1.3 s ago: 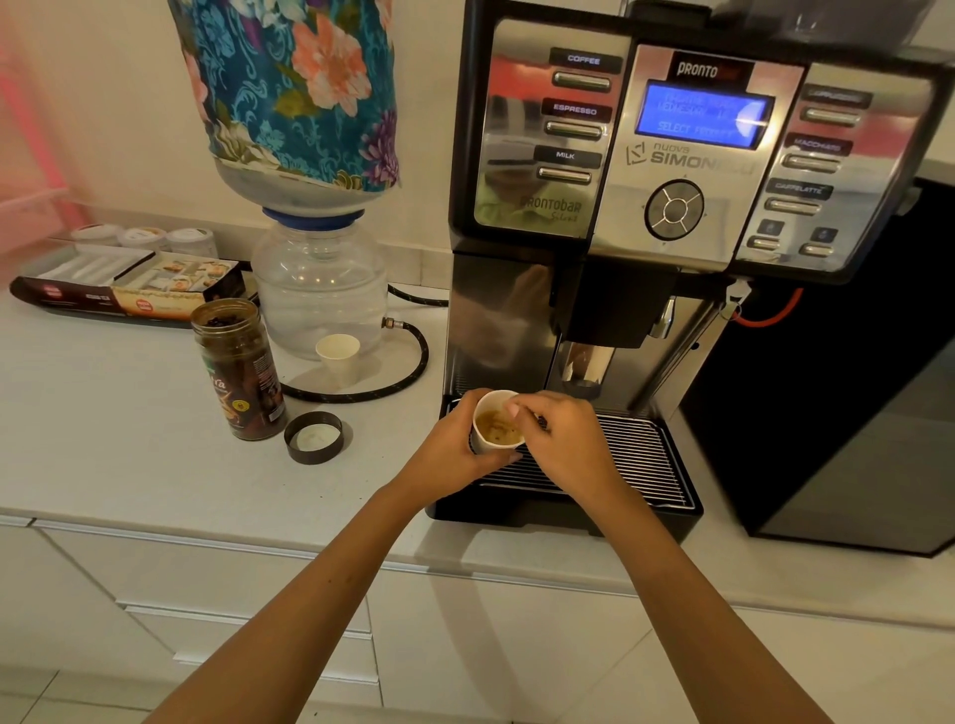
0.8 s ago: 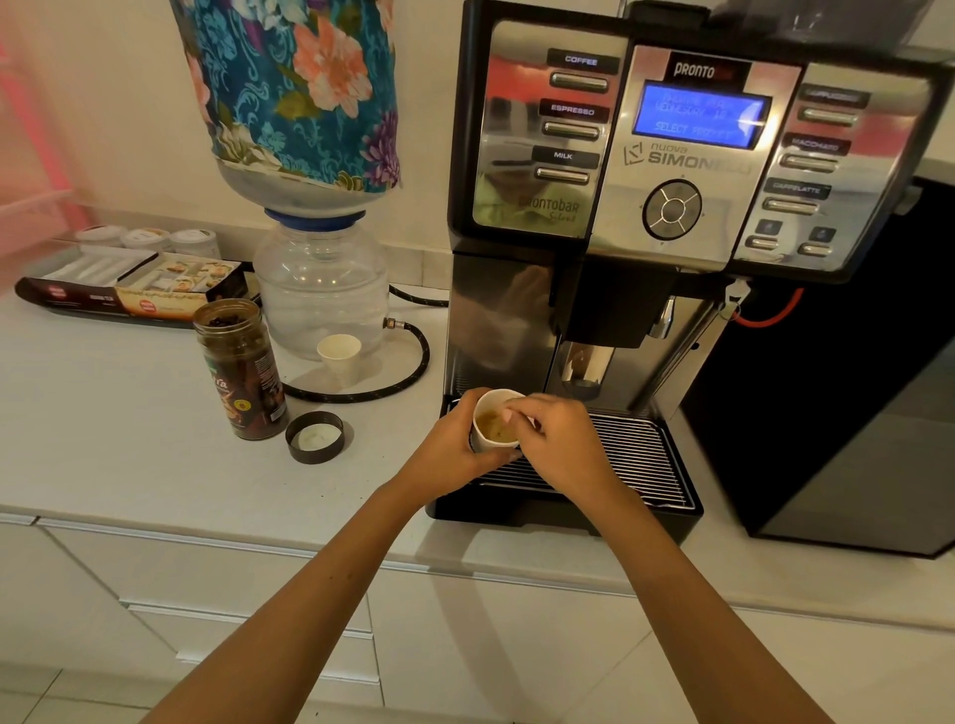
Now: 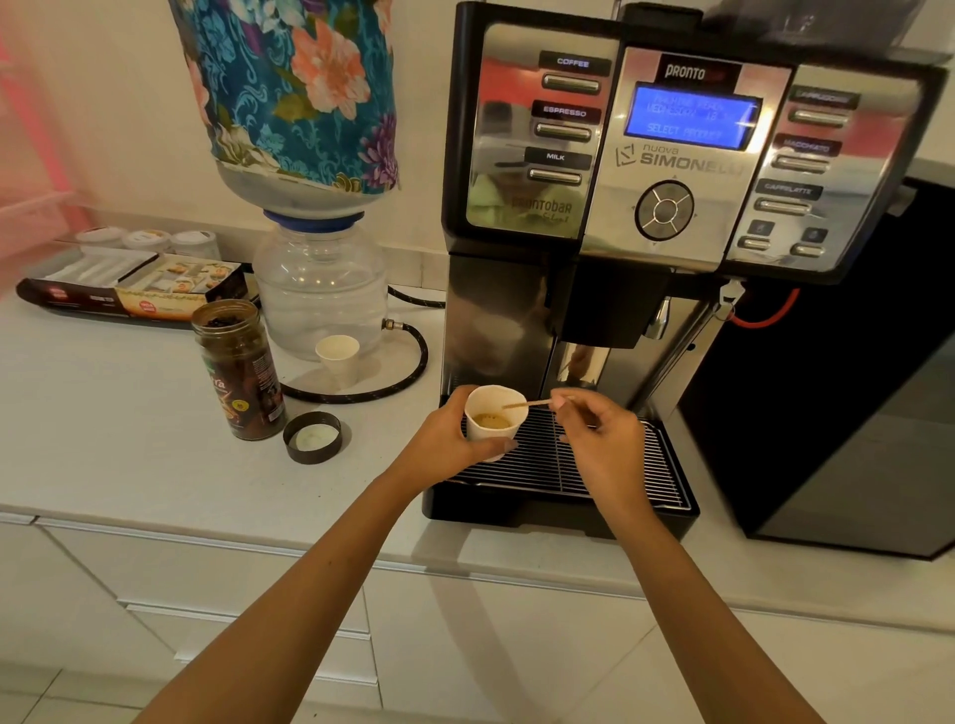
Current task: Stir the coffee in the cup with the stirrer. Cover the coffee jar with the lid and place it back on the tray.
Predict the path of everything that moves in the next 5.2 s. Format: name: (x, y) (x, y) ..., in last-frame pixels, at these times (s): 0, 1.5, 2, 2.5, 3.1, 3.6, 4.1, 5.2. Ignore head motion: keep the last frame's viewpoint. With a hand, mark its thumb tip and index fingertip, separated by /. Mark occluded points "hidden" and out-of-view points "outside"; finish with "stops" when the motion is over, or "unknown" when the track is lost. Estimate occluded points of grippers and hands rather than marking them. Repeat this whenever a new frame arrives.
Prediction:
thin wooden stirrer: (530, 403) (444, 364) (331, 343) (347, 346) (355, 353) stops
glass instant coffee jar: (242, 373) (242, 373) (242, 373) (242, 373) (242, 373) (242, 373) (226, 363) (215, 365)
dark brown jar lid: (313, 437) (313, 437) (313, 437) (313, 437) (313, 437) (313, 437) (303, 385) (203, 306)
left hand: (513, 440)/(490, 389) (381, 425)/(361, 402) (205, 450)/(202, 438) (238, 430)/(228, 394) (238, 430)/(230, 396) (240, 427)/(221, 377) (244, 367)/(210, 315) (201, 319)/(207, 255)
right hand: (559, 400)/(555, 389) (481, 376)/(474, 365) (354, 347)/(347, 342) (360, 343)/(357, 336) (363, 337)/(362, 312) (277, 448)/(334, 396) (275, 401)/(316, 353) (172, 366)/(255, 315)

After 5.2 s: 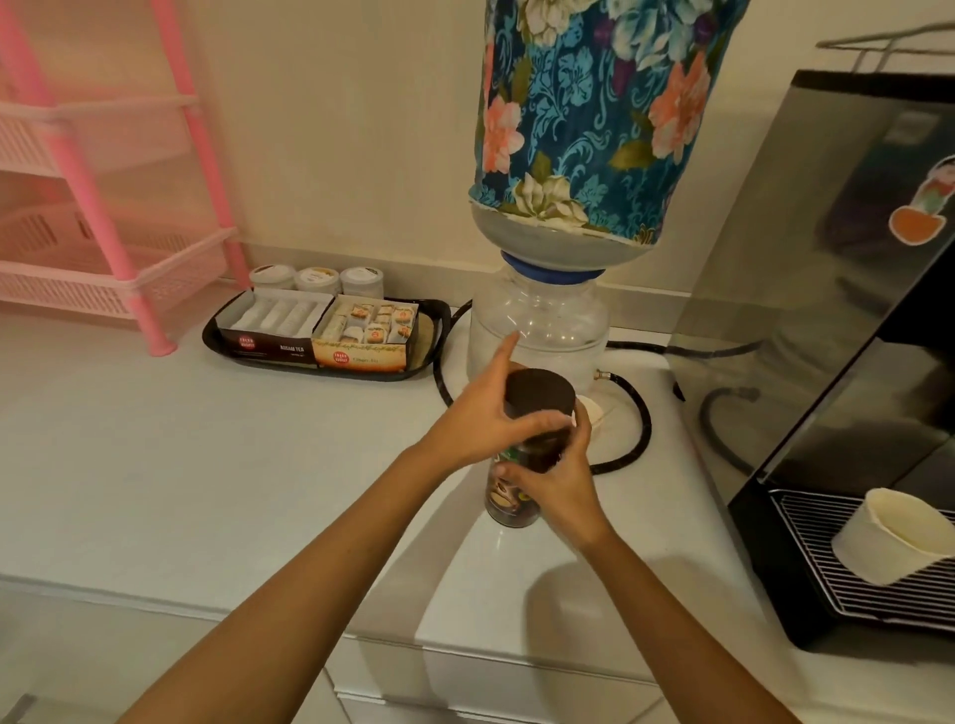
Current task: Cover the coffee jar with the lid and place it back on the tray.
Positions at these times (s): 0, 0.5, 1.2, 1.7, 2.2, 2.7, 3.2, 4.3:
glass instant coffee jar: (524, 457) (510, 455) (473, 386) (442, 365) (371, 313) (304, 292) (340, 256) (403, 270)
dark brown jar lid: (539, 396) (522, 395) (473, 300) (432, 272) (365, 231) (305, 215) (336, 197) (409, 238)
left hand: (568, 420)/(524, 331) (485, 369)/(473, 322) (501, 296)/(455, 225) (448, 274)/(435, 224) (375, 231)/(364, 193) (308, 216)/(316, 185) (310, 229)/(317, 205) (355, 347)/(364, 313)
right hand: (493, 465)/(556, 395) (476, 441)/(524, 401) (434, 354)/(476, 320) (421, 331)/(417, 301) (332, 276)/(369, 251) (278, 259)/(311, 237) (313, 232)/(345, 205) (386, 264)/(415, 246)

